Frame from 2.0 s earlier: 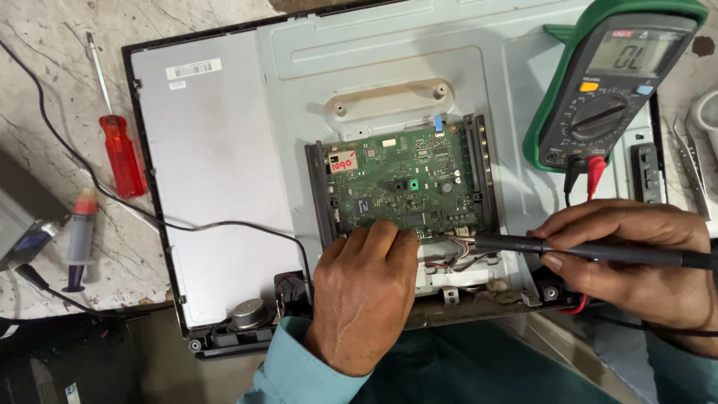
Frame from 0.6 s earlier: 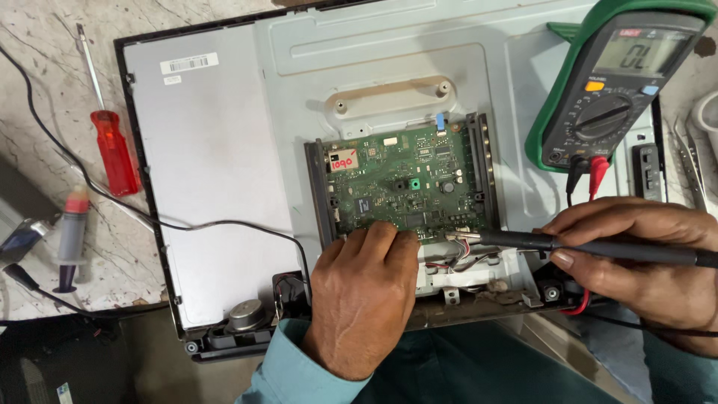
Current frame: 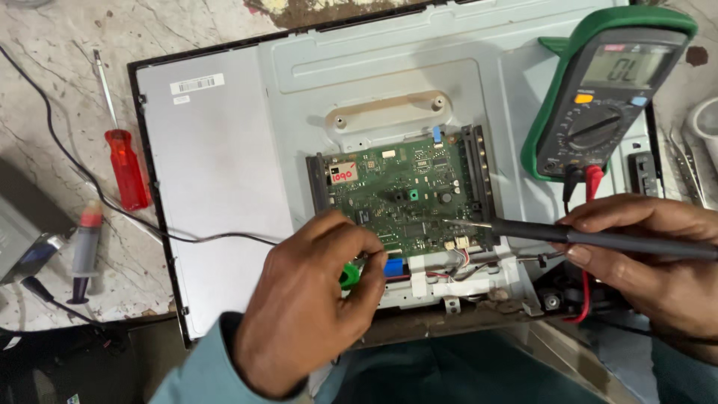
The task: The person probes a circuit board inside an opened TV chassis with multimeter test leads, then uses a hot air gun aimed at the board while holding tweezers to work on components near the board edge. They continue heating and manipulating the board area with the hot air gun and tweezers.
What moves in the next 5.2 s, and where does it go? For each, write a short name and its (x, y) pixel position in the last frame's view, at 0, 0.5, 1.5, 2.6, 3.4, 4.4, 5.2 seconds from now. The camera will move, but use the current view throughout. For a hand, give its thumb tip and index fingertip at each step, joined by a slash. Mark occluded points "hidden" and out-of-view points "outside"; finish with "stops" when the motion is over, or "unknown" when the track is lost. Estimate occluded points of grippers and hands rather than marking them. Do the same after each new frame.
dark grey soldering iron: (595, 239) (606, 278) (605, 306) (606, 319) (583, 316) (586, 324) (547, 243)
left hand: (378, 269)/(370, 257) (408, 267)/(396, 257) (416, 280)/(400, 271) (415, 262)/(397, 264) (406, 273)/(398, 274) (409, 272)/(396, 266) (408, 262)/(394, 255)
right hand: (580, 250)/(582, 232) (610, 280)/(606, 264) (620, 317)/(610, 288) (615, 326)/(599, 307) (606, 328)/(587, 307) (596, 331)/(595, 305) (379, 282)/(395, 298)

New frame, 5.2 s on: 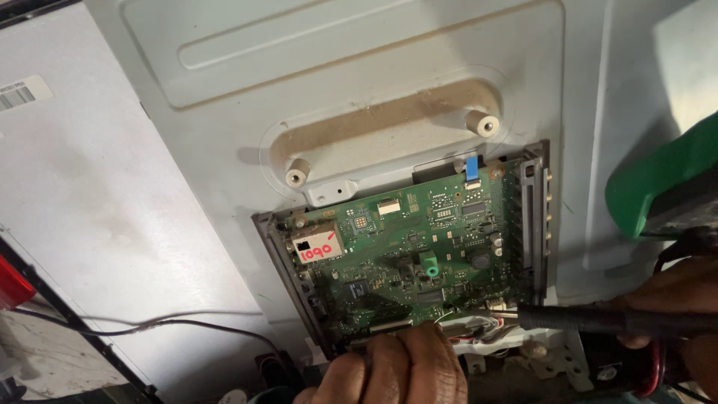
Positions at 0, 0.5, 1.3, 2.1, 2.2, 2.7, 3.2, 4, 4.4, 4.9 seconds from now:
dark grey soldering iron: (623, 322) (656, 319) (685, 266) (676, 263) (679, 260) (671, 314) outside (709, 355) (710, 363) (705, 360)
left hand: (431, 335)/(413, 327) (436, 336)/(413, 327) (397, 329)/(381, 318) (404, 320)/(388, 324) (399, 318)/(386, 322) (393, 300)/(381, 309) (381, 286)/(370, 298) (397, 285)/(374, 301) (394, 287)/(377, 303) (395, 292)/(375, 310)
right hand: (396, 355)/(416, 367) (361, 320)/(382, 341) (693, 292)/(665, 247) (687, 293)/(660, 242) (694, 289)/(665, 241) (657, 312)/(656, 286) outside (676, 368)/(658, 311) (675, 378)/(661, 322) (675, 373)/(655, 324)

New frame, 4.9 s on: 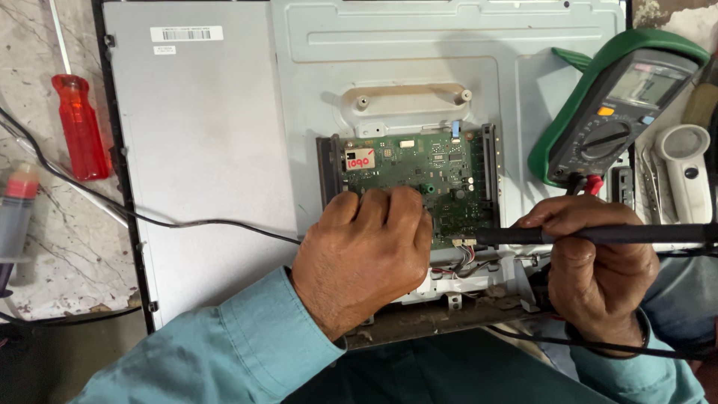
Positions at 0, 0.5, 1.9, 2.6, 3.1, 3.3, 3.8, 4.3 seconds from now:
left hand: (403, 212)/(387, 228) (407, 209)/(389, 228) (430, 250)/(419, 247) (434, 245)/(424, 243) (432, 240)/(429, 231) (429, 241)/(428, 232) (430, 246)/(417, 244) (431, 246)/(418, 246)
right hand: (572, 238)/(561, 231) (576, 236)/(564, 227) (577, 232)/(565, 224) (572, 231)/(561, 225) (571, 233)/(562, 222) (566, 232)/(559, 220) (556, 243)/(557, 220) (557, 245)/(557, 222)

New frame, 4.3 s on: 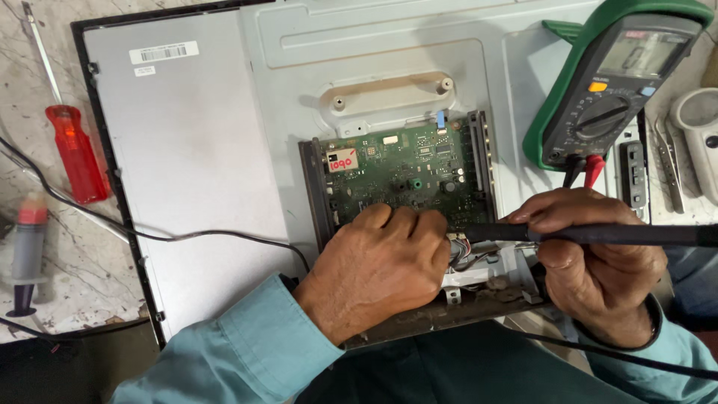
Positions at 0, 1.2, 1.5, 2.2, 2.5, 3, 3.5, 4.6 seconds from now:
left hand: (422, 250)/(409, 251) (414, 240)/(402, 240) stops
right hand: (549, 248)/(551, 221) (564, 245)/(558, 224) (557, 244)/(555, 223) (558, 241)/(556, 223) (558, 243)/(556, 222) (559, 243)/(556, 222) (561, 238)/(558, 226) (567, 237)/(559, 224)

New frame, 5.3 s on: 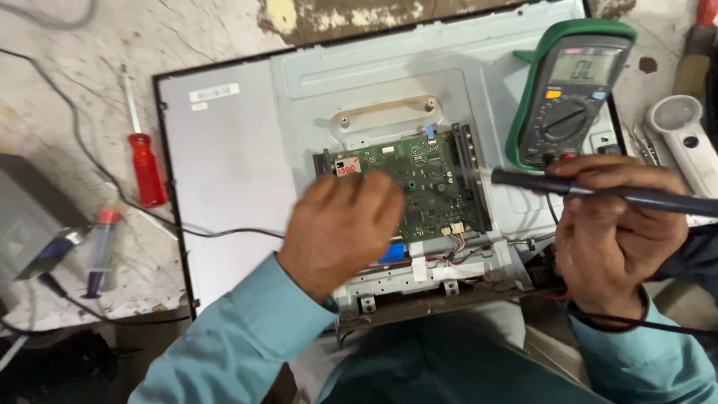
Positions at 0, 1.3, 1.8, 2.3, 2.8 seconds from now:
dark grey soldering iron: (595, 190) outside outside outside outside
left hand: (383, 204)/(386, 189) (302, 337)/(293, 337) (303, 348)/(289, 343) (319, 347)/(302, 334) (314, 345)/(298, 344)
right hand: (600, 186)/(600, 180) outside outside outside outside

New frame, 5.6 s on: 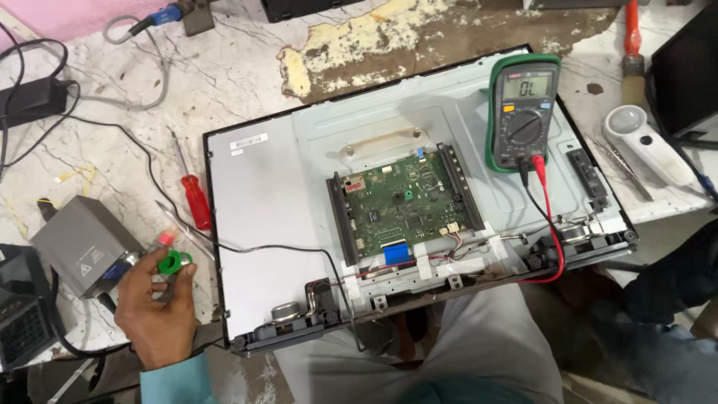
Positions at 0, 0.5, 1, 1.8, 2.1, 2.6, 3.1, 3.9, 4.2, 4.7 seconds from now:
black hot air gun: hidden (615, 130) (458, 106) (451, 97) (457, 110) (471, 112) (477, 115) stops
metal tweezers: (624, 167) (624, 167) hidden hidden (620, 150) (671, 193) (611, 178) (541, 211) (531, 218) (527, 219)
left hand: (191, 269)/(167, 253) (181, 307)/(140, 282) (487, 183)/(460, 118) (505, 151)/(477, 172) (504, 160)/(494, 167) (501, 163)/(499, 148) (508, 167)/(504, 147) (496, 171)/(498, 150) stops

